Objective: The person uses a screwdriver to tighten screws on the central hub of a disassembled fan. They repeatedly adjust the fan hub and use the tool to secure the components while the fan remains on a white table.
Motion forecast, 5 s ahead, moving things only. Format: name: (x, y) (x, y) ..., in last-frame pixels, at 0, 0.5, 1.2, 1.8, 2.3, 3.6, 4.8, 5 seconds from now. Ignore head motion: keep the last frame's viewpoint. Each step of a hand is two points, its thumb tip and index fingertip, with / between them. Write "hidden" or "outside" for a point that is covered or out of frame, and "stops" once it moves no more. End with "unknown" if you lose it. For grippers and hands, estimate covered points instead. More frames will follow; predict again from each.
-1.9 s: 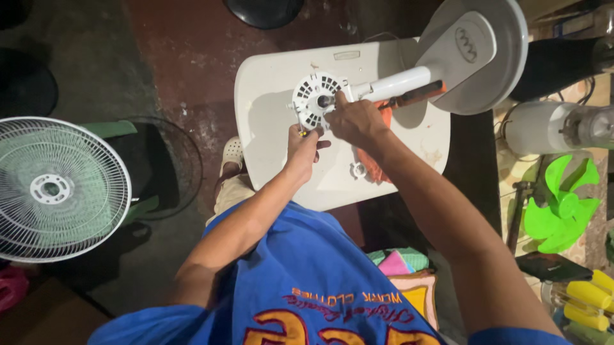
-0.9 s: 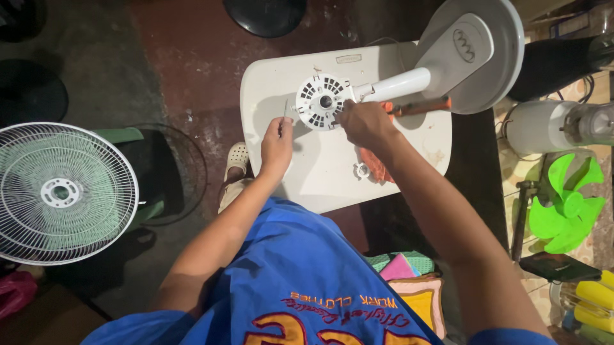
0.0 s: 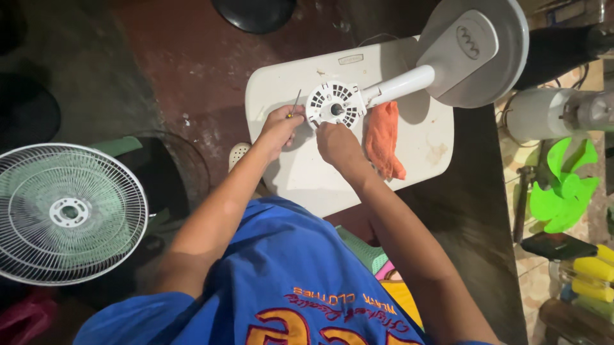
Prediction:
white fan motor hub on its stand: (336, 107) (334, 110) (324, 113) (324, 116) (323, 115) (319, 114) (334, 120) (333, 121)
large screwdriver with orange and black handle: hidden hidden (348, 177) (345, 185) (342, 179) hidden (380, 173) (389, 165)
small yellow-handled screwdriver: (292, 111) (290, 115) (286, 111) (286, 119) (282, 115) (279, 115) (340, 100) (348, 99)
left hand: (301, 119)/(304, 112) (302, 119)/(304, 119) (299, 116)/(296, 123) (297, 123)/(296, 128) (296, 119)/(294, 126) (291, 118)/(291, 124) (339, 102)/(346, 97) (339, 106)/(348, 100)
right hand: (321, 133)/(326, 138) (325, 134)/(330, 136) (307, 138)/(311, 140) (308, 145)/(309, 150) (307, 144)/(309, 148) (301, 140)/(299, 148) (358, 132)/(356, 135) (360, 126)/(358, 129)

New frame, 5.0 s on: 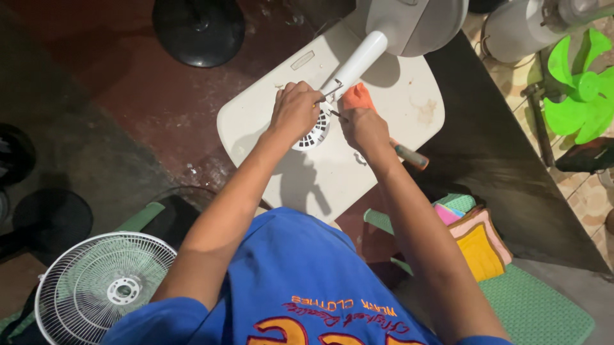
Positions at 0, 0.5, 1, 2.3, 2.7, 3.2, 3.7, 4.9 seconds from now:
white fan motor hub on its stand: (316, 125) (306, 117) (306, 116) (304, 122) stops
large screwdriver with orange and black handle: (386, 141) (387, 107) (385, 100) (375, 62) (376, 65) (373, 63) (368, 56) (366, 51)
small yellow-handled screwdriver: (320, 99) (295, 104) (301, 117) (280, 105) (298, 84) stops
left hand: (314, 109)/(321, 99) (298, 105)/(298, 104) (302, 123)/(304, 112) (287, 114)/(288, 98) (304, 99)/(305, 86) (305, 98)/(302, 90) stops
right hand: (343, 117)/(343, 120) (344, 108)/(347, 113) (345, 109)/(347, 112) (332, 110)/(339, 102) (334, 104)/(337, 101) (328, 111)/(335, 103) stops

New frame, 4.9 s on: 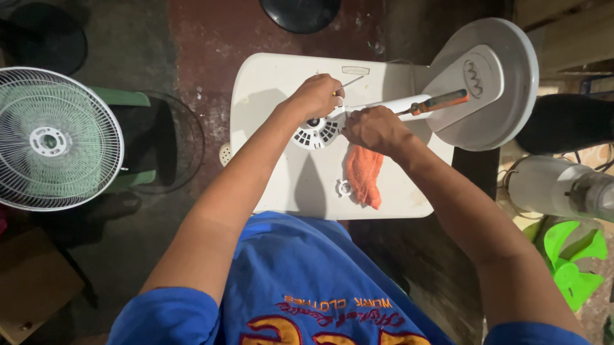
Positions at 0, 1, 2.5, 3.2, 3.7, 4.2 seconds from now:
white fan motor hub on its stand: (316, 125) (317, 123) (326, 123) stops
large screwdriver with orange and black handle: (412, 110) (413, 138) (385, 186) (375, 180) (384, 172) (379, 133)
small yellow-handled screwdriver: (340, 89) (300, 153) (332, 161) stops
left hand: (337, 102)/(338, 100) (314, 156)/(313, 155) (330, 144)/(315, 113) (333, 119)/(322, 85) stops
right hand: (347, 134)/(359, 128) (360, 134)/(360, 132) (376, 169)/(372, 154) (363, 158)/(353, 150) (367, 160)/(371, 157) (359, 128)/(366, 136)

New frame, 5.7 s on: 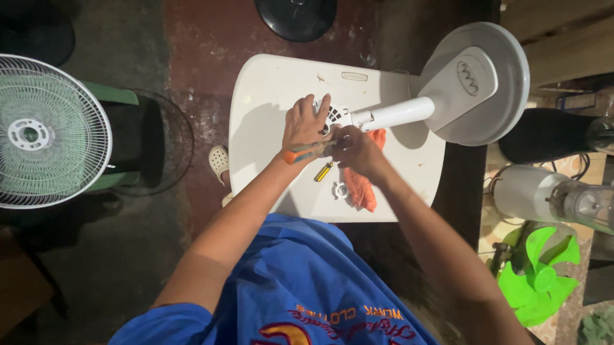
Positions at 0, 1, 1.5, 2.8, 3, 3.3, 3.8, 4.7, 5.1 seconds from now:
white fan motor hub on its stand: (326, 121) (326, 130) (325, 132) (323, 132) (323, 132) (323, 133) (324, 134) stops
large screwdriver with orange and black handle: (328, 146) (419, 156) (393, 145) (389, 144) (387, 143) (388, 150) (366, 137) stops
left hand: (337, 129)/(325, 96) (336, 131)/(325, 98) (335, 132)/(324, 100) (339, 142)/(323, 101) (340, 142)/(323, 101) (339, 142)/(323, 101) (337, 137)/(323, 102) stops
right hand: (334, 152)/(333, 139) (382, 141)/(372, 140) (366, 137)/(364, 138) (366, 136)/(361, 139) (364, 134)/(360, 138) (369, 138)/(364, 137) (352, 151)/(350, 144) (348, 148)/(351, 150) (347, 148)/(351, 151)

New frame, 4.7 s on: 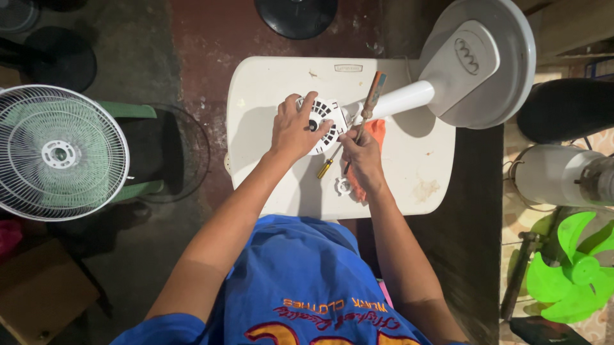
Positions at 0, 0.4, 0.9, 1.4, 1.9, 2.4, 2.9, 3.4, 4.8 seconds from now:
large screwdriver with orange and black handle: (364, 119) (364, 120) (363, 121) (367, 120) (369, 120) (368, 123) (368, 123) (367, 120) (339, 81)
left hand: (329, 125)/(315, 95) (328, 125)/(314, 95) (326, 126)/(313, 94) (328, 129)/(315, 94) (331, 128)/(348, 114) (339, 136)/(349, 124) (342, 136)/(349, 123) (325, 117)/(328, 96) (324, 111)/(328, 100)
right hand: (342, 135)/(346, 137) (342, 135)/(346, 138) (343, 136)/(346, 138) (345, 135)/(349, 137) (343, 136)/(347, 136) (344, 136)/(347, 135) (342, 136)/(346, 136) (343, 135)/(347, 134) (339, 109)/(340, 106)

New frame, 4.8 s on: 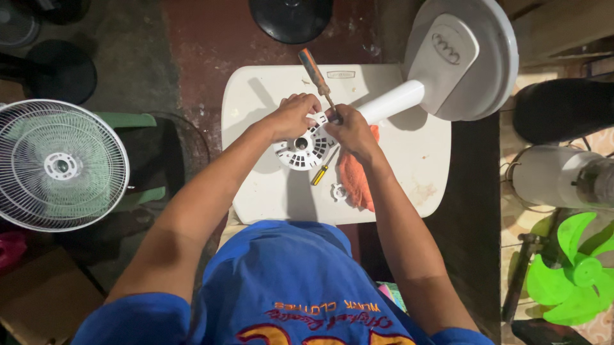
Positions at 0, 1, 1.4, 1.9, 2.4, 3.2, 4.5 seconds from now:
large screwdriver with orange and black handle: (326, 94) (383, 99) (387, 98) (350, 115) (382, 102) (372, 105) (381, 109)
left hand: (313, 124)/(317, 112) (320, 127)/(320, 115) (319, 126)/(319, 115) (318, 127)/(320, 116) (320, 125)/(321, 113) (319, 127)/(320, 116) (324, 134)/(323, 117)
right hand: (327, 122)/(329, 119) (356, 104)/(353, 106) (361, 102)/(357, 105) (335, 120)/(331, 117) (355, 107)/(352, 110) (347, 110)/(345, 111) (342, 117)/(343, 118)

